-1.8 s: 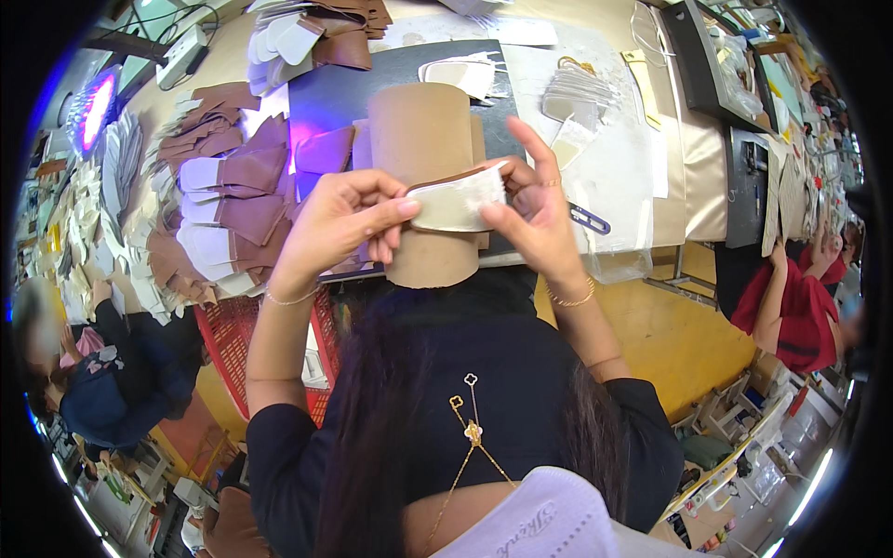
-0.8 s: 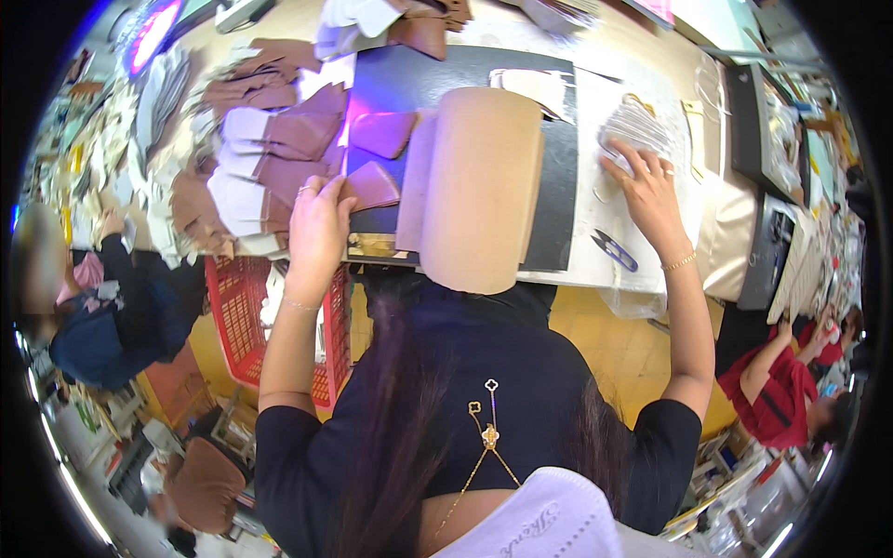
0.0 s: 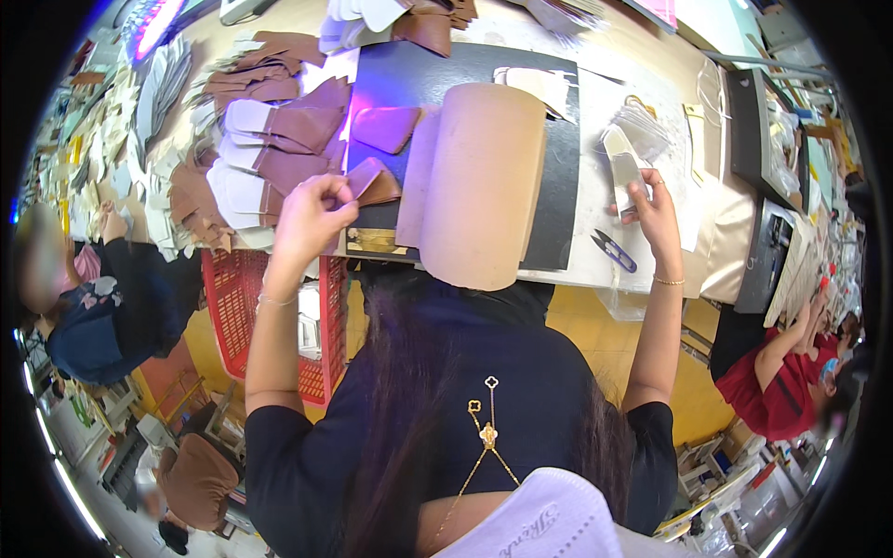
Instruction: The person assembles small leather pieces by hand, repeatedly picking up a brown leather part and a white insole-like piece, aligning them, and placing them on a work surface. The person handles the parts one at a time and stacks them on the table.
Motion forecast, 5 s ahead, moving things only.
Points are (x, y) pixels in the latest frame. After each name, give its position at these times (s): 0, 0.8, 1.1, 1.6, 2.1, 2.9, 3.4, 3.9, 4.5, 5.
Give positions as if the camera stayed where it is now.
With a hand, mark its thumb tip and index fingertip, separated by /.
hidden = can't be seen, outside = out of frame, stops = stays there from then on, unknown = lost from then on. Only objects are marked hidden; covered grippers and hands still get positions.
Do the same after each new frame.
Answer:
white insole-like piece: (625, 179) (627, 186) (510, 215) (502, 216) (501, 216) (479, 218) (521, 240) (551, 235) (627, 146) (534, 88)
brown leather piece: (363, 179) (483, 209) (461, 201) (466, 183) (488, 183) (505, 196) (517, 206) (551, 192) hidden hidden
left hand: (351, 206)/(345, 201) (475, 179)/(461, 187) (454, 158)/(452, 199) (455, 159)/(453, 203) (463, 190)/(457, 204) (460, 196)/(445, 208) (479, 207)/(461, 222) (498, 225)/(500, 217) (514, 223)/(517, 169) (535, 233)/(557, 152)
right hand: (632, 183)/(631, 174) (637, 188)/(640, 172) (526, 196)/(533, 189) (515, 196)/(522, 191) (513, 197)/(524, 191) (468, 272)/(459, 176) (590, 215)/(589, 140) (582, 224)/(647, 148) (651, 141)/(668, 114) (545, 67)/(545, 58)

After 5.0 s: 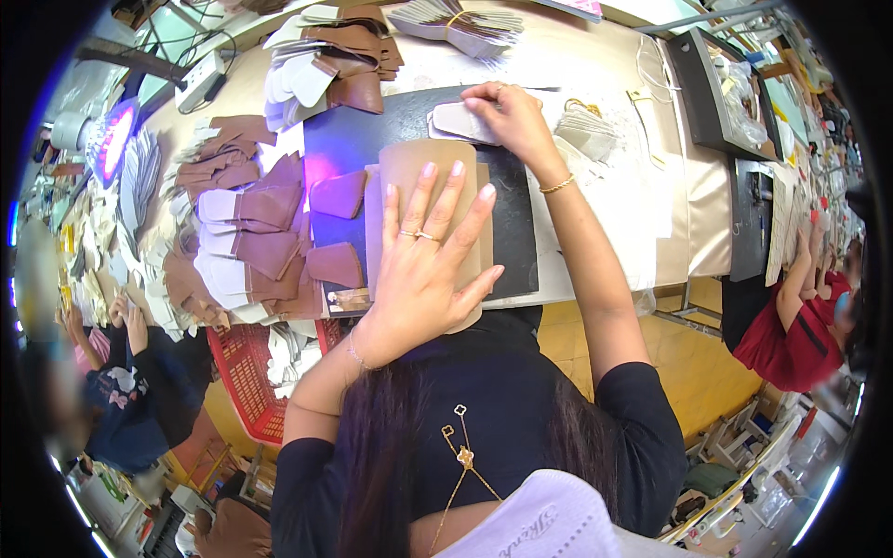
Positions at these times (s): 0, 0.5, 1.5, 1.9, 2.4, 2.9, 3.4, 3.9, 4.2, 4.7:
white insole-like piece: hidden (562, 164) (563, 200) (564, 237) (551, 224) (528, 238) (521, 282) (519, 283) (529, 271) (501, 255)
left hand: (490, 268)/(487, 189) (480, 262)/(476, 184) (299, 215)/(254, 183) (312, 212)/(268, 179) (429, 214)/(391, 153) (452, 219)/(452, 191) (465, 248)/(468, 249) (465, 252)/(465, 252) (377, 201)/(381, 198) (320, 247)/(310, 225)
right hand: (476, 98)/(475, 87) (573, 174)/(583, 152) (575, 204)/(576, 194) (577, 228)/(582, 222) (570, 216)/(573, 214) (551, 228)/(551, 223) (552, 265)/(553, 262) (547, 261)/(558, 264) (549, 253)/(549, 256) (518, 239)/(521, 241)

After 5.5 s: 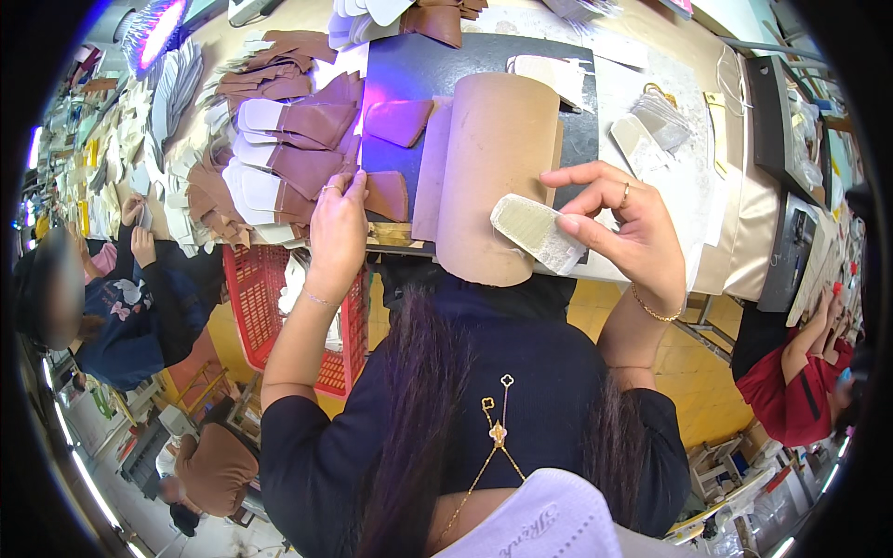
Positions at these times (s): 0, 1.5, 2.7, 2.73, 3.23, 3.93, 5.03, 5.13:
white insole-like piece: (539, 233) (619, 195) (519, 214) (518, 215) (517, 211) (516, 204) (548, 71) (548, 71)
brown leather piece: (384, 194) (495, 196) (503, 180) (504, 179) (506, 178) (510, 177) hidden hidden
left hand: (361, 190)/(359, 173) (470, 181)/(461, 190) (474, 187)/(465, 206) (474, 190)/(464, 206) (453, 180)/(452, 184) (474, 194)/(453, 195) (373, 126)/(365, 106) (366, 163)/(358, 143)
right hand: (566, 220)/(567, 220) (649, 202)/(653, 179) (539, 192)/(549, 190) (539, 194)/(550, 189) (448, 278)/(434, 175) (571, 224)/(590, 141) (640, 159)/(648, 136) (639, 156)/(647, 139)

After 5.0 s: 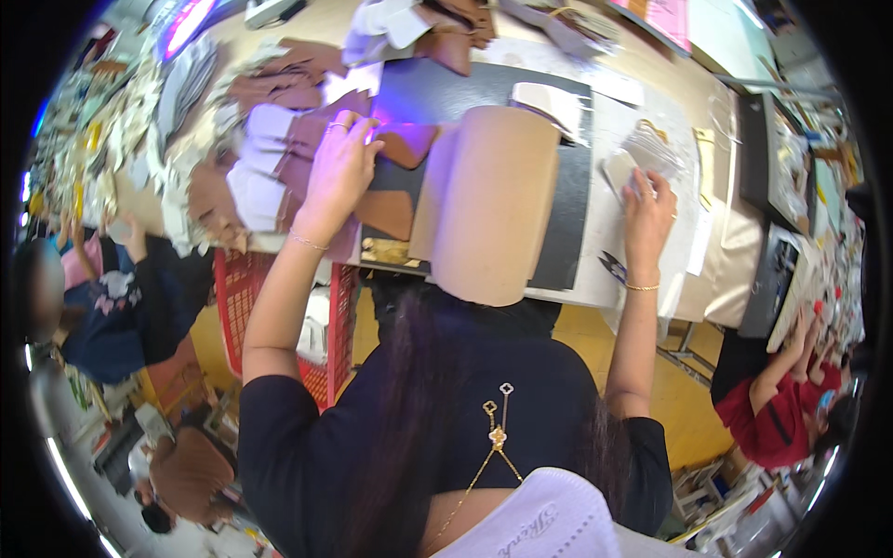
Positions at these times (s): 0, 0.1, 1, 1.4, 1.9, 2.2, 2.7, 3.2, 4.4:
white insole-like piece: (624, 177) (622, 177) (609, 216) (608, 213) (609, 214) (609, 215) (615, 218) (612, 218) (604, 218)
left hand: (378, 145)/(373, 124) (368, 180)/(363, 159) (365, 204)/(359, 191) (363, 206)/(364, 188) (364, 205)/(364, 191) (366, 204)/(360, 188) (371, 206)/(366, 189) (369, 205)/(366, 189) (364, 203)/(360, 186)
right hand: (629, 191)/(638, 169) (628, 189)/(636, 172) (622, 211)/(631, 217) (620, 210)/(628, 219) (619, 211)/(630, 220) (622, 211)/(631, 222) (624, 211)/(635, 220) (623, 214)/(632, 221) (618, 215)/(626, 224)

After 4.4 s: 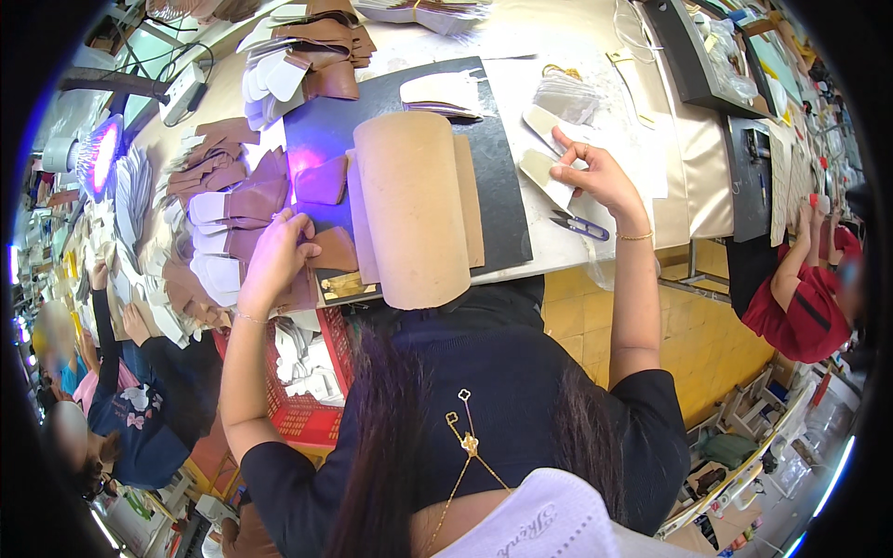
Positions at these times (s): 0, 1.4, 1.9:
white insole-like piece: (547, 177) (560, 159) (467, 211)
brown leather piece: (331, 250) (298, 252) (410, 233)
left hand: (313, 249)/(304, 235) (292, 275)/(273, 267) (380, 213)/(378, 231)
right hand: (555, 170)/(568, 175) (569, 151)/(577, 159) (485, 195)/(485, 190)

